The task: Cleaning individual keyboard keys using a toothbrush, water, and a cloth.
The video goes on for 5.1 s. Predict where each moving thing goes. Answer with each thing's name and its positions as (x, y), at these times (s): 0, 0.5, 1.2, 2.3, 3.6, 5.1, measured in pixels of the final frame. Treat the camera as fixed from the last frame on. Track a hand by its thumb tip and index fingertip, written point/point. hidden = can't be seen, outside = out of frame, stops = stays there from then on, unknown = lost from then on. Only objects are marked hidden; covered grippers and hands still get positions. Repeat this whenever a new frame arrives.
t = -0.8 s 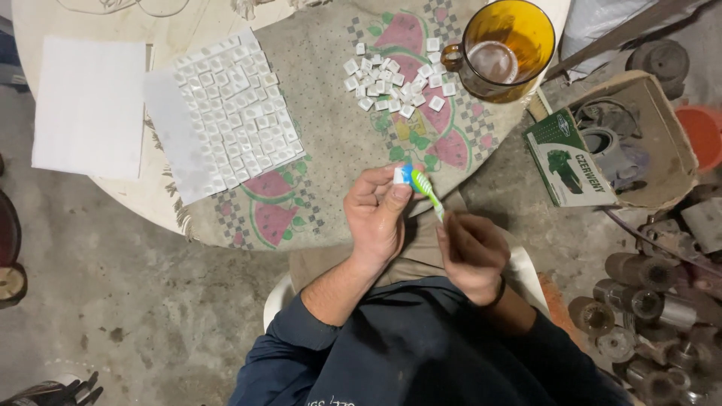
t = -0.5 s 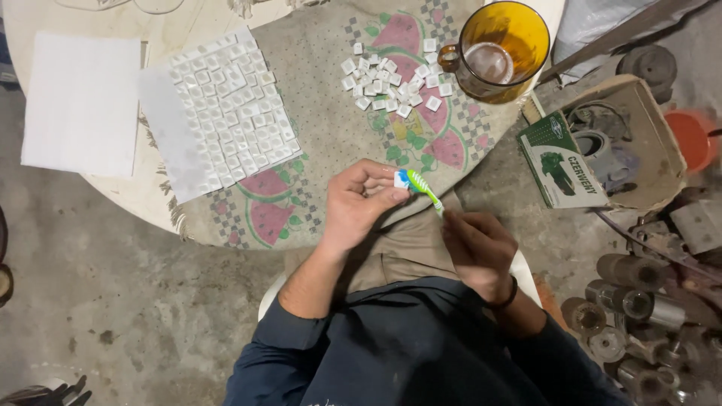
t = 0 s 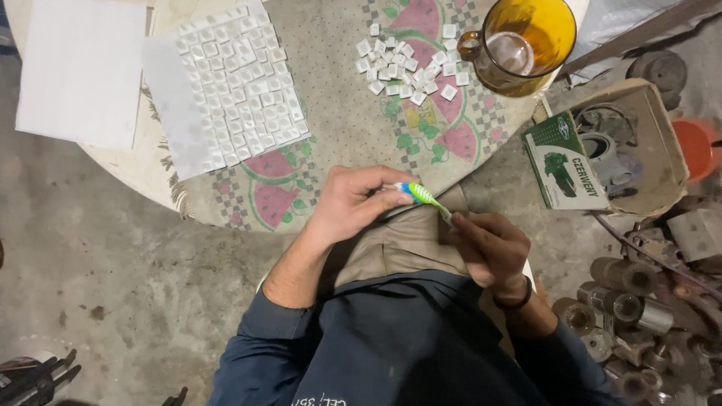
green and white toothbrush: (441, 210) (443, 206) (429, 189) (446, 212) (466, 207) (445, 197)
left hand: (408, 199)/(412, 182) (417, 207)/(415, 203) (411, 180)/(423, 168) (399, 200)/(397, 192) (406, 206)/(412, 192) (411, 187)/(417, 188)
right hand: (455, 230)/(457, 212) (463, 224)/(462, 211) (442, 211)/(441, 198) (473, 220)/(465, 210) (492, 216)/(491, 212) (461, 215)/(459, 203)

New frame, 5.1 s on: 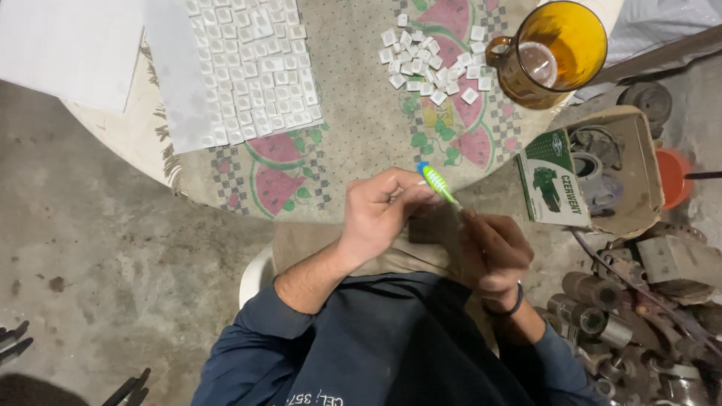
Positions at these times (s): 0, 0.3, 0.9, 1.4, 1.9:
green and white toothbrush: (452, 201) (443, 203) (437, 203) (456, 211) (474, 194)
white keycap: (423, 183) (413, 178) (402, 176) (397, 211) (395, 208)
left hand: (423, 188)/(428, 190) (412, 184)/(416, 188) (408, 186)/(411, 181) (399, 227)/(384, 218) (391, 215)/(381, 214)
right hand: (466, 221)/(468, 208) (453, 227)/(458, 210) (448, 227)/(453, 208) (492, 216)/(480, 206) (516, 204)/(507, 196)

